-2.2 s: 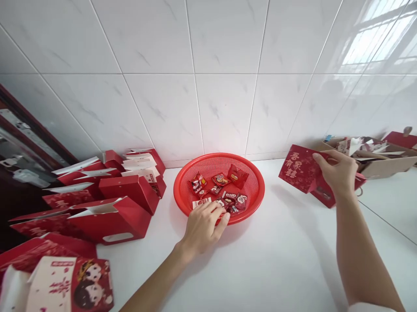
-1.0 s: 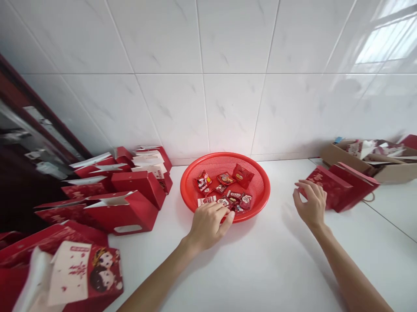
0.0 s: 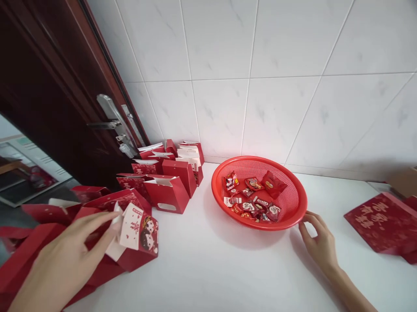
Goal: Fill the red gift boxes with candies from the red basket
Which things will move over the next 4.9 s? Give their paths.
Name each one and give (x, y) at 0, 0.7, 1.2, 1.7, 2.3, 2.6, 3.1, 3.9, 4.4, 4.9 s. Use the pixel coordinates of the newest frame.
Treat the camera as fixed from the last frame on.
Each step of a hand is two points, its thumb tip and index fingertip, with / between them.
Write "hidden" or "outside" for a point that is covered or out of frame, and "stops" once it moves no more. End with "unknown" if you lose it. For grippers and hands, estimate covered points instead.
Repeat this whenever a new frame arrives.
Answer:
cream and red gift box with cartoon couple: (173, 238) (222, 252) (244, 248) (241, 253) (241, 261) (238, 258) stops
right hand: (300, 220)/(296, 219) (304, 218)/(299, 216) (261, 237)/(260, 216) (259, 238)/(253, 221) (267, 213)/(262, 204) (264, 198)/(262, 192) (270, 223)/(256, 212) (271, 190)/(258, 182) (270, 186)/(258, 182) (269, 186)/(257, 183)

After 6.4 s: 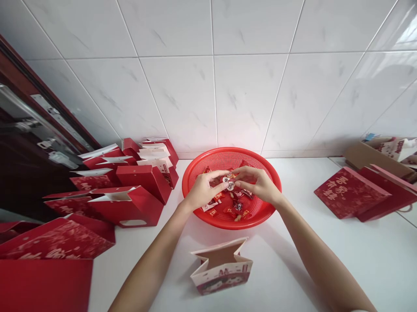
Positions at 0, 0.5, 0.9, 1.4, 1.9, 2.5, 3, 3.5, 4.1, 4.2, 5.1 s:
red candy with round white label: (229, 183) (217, 174) (216, 176) (210, 181) hidden hidden (203, 181) (206, 177) (211, 170) (209, 166) (199, 162)
dark red candy with white circles and checkered ends: hidden hidden (228, 176) (231, 180) (223, 167) (222, 168) (221, 171) (219, 173) (218, 175) (212, 171) (203, 167)
left hand: (229, 183)/(230, 174) (218, 174)/(218, 167) (215, 172)/(220, 167) (223, 180)/(226, 181) (215, 169)/(216, 176) (220, 172)/(217, 182) (223, 175)/(222, 181) (221, 175)/(222, 169) (220, 173)/(217, 163) (216, 169)/(212, 161) (208, 163)/(202, 158)
right hand: (234, 182)/(231, 175) (238, 186)/(231, 181) (234, 175)/(235, 177) (228, 172)/(224, 177) (226, 174)/(226, 165) (228, 175)/(230, 165) (226, 178)/(233, 176) (223, 183)/(230, 180) (227, 169)/(228, 167) (230, 164)/(230, 164) (235, 179)/(226, 175)

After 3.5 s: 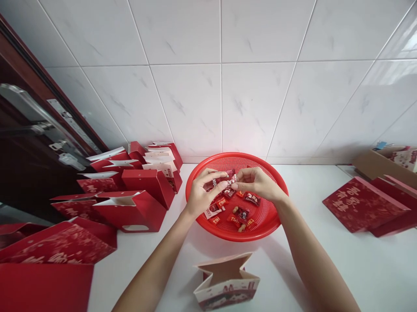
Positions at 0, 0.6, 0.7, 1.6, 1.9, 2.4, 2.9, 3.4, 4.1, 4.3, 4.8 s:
red candy with round white label: (212, 184) (217, 176) (214, 172) (205, 168) (206, 167) (207, 169) hidden hidden hidden hidden hidden
dark red candy with white circles and checkered ends: (225, 179) (223, 181) (218, 177) (209, 173) (210, 173) (210, 174) (207, 181) (203, 175) stops
small red candy with yellow lettering: hidden hidden (241, 192) (241, 192) (239, 191) (235, 172) (228, 171) (216, 166) stops
left hand: (227, 182)/(228, 176) (226, 179)/(223, 169) (222, 175)/(218, 167) (214, 169)/(208, 164) (215, 170)/(209, 165) (216, 171)/(211, 164) (223, 175)/(222, 169) (216, 168)/(213, 163) stops
right hand: (229, 190)/(236, 188) (233, 176)/(234, 173) (236, 171)/(236, 170) (240, 185)/(231, 181) (243, 196)/(238, 192) (233, 172)/(232, 172) (227, 175)/(228, 169) (229, 169)/(228, 169) (233, 199)/(216, 188) (233, 205)/(213, 193) (228, 202)/(224, 203)

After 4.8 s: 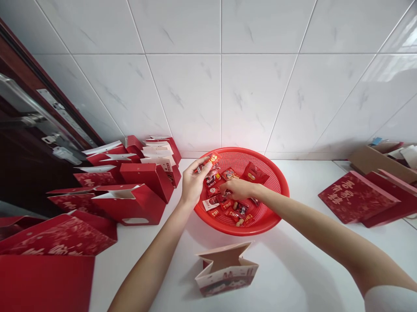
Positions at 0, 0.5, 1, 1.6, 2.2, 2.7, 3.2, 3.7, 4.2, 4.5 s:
left hand: (215, 162)/(211, 158) (216, 163)/(206, 151) (215, 164)/(201, 148) (216, 163)/(202, 150) stops
right hand: (227, 196)/(223, 197) (227, 189)/(222, 188) (227, 182)/(221, 180) (228, 190)/(220, 186) (244, 220)/(241, 219) (248, 222)/(244, 220) (237, 216)/(220, 220) (253, 224)/(247, 220) (246, 193)/(248, 190) (238, 193)/(239, 189)

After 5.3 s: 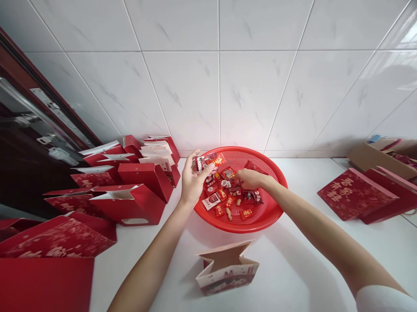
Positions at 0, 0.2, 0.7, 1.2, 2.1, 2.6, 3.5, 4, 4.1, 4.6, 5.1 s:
dark red candy with white circles and checkered ends: (202, 163) (202, 163) (203, 163) (202, 163) (203, 163) (206, 165) (216, 176) stops
small red candy with yellow lettering: (218, 160) (218, 161) (218, 161) (218, 161) (219, 162) (221, 166) (233, 180) (229, 177) stops
dark red candy with black and white picture: hidden hidden hidden hidden (240, 178) (239, 155) (236, 168) stops
left hand: (213, 163)/(201, 150) (213, 163)/(200, 150) (213, 163)/(200, 150) (213, 163)/(200, 150) (214, 163)/(201, 150) (216, 166)/(203, 151) (229, 179)/(219, 158) (227, 175)/(216, 156) (228, 176)/(216, 156) (230, 175)/(221, 156) (228, 175)/(220, 155)
right hand: (244, 184)/(236, 188) (243, 182)/(236, 185) (247, 186)/(243, 189) (249, 200)/(244, 192) (239, 186)/(236, 182) (236, 158)/(243, 155) (238, 167)/(237, 167) (233, 172)/(236, 168) (233, 173)/(236, 169) (232, 174)/(234, 170) (229, 176)/(230, 173)

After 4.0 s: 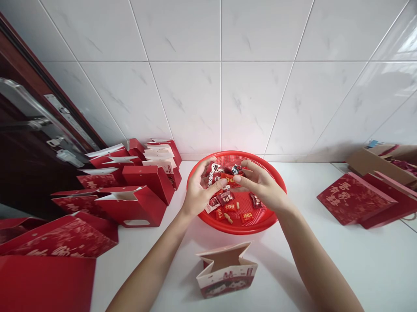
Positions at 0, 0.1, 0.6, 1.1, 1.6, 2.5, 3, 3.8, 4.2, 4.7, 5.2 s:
small red candy with yellow lettering: (229, 180) (230, 180) (230, 181) (229, 182) (228, 184) (229, 183) (235, 186) (232, 189) (234, 192) (234, 191) (230, 184)
dark red candy with black and white picture: (237, 170) (236, 170) (239, 170) (238, 173) (242, 172) (242, 172) (244, 167) (247, 174) (250, 176) (248, 173) (241, 170)
left hand: (228, 178)/(217, 159) (228, 178)/(217, 159) (230, 178)/(221, 159) (228, 178)/(220, 158) (223, 171)/(221, 160) (231, 182)/(222, 163) (229, 183)/(219, 161) (229, 185)/(219, 161) (229, 186)/(220, 162) (229, 186)/(221, 161) (228, 182)/(217, 159)
right hand: (233, 175)/(236, 171) (233, 176)/(236, 172) (232, 177)/(234, 174) (229, 178)/(230, 176) (231, 181)/(230, 172) (232, 182)/(233, 174) (238, 170)/(234, 171) (232, 180)/(239, 179) (230, 182)/(239, 182) (231, 179)/(239, 180) (233, 181)/(234, 166)

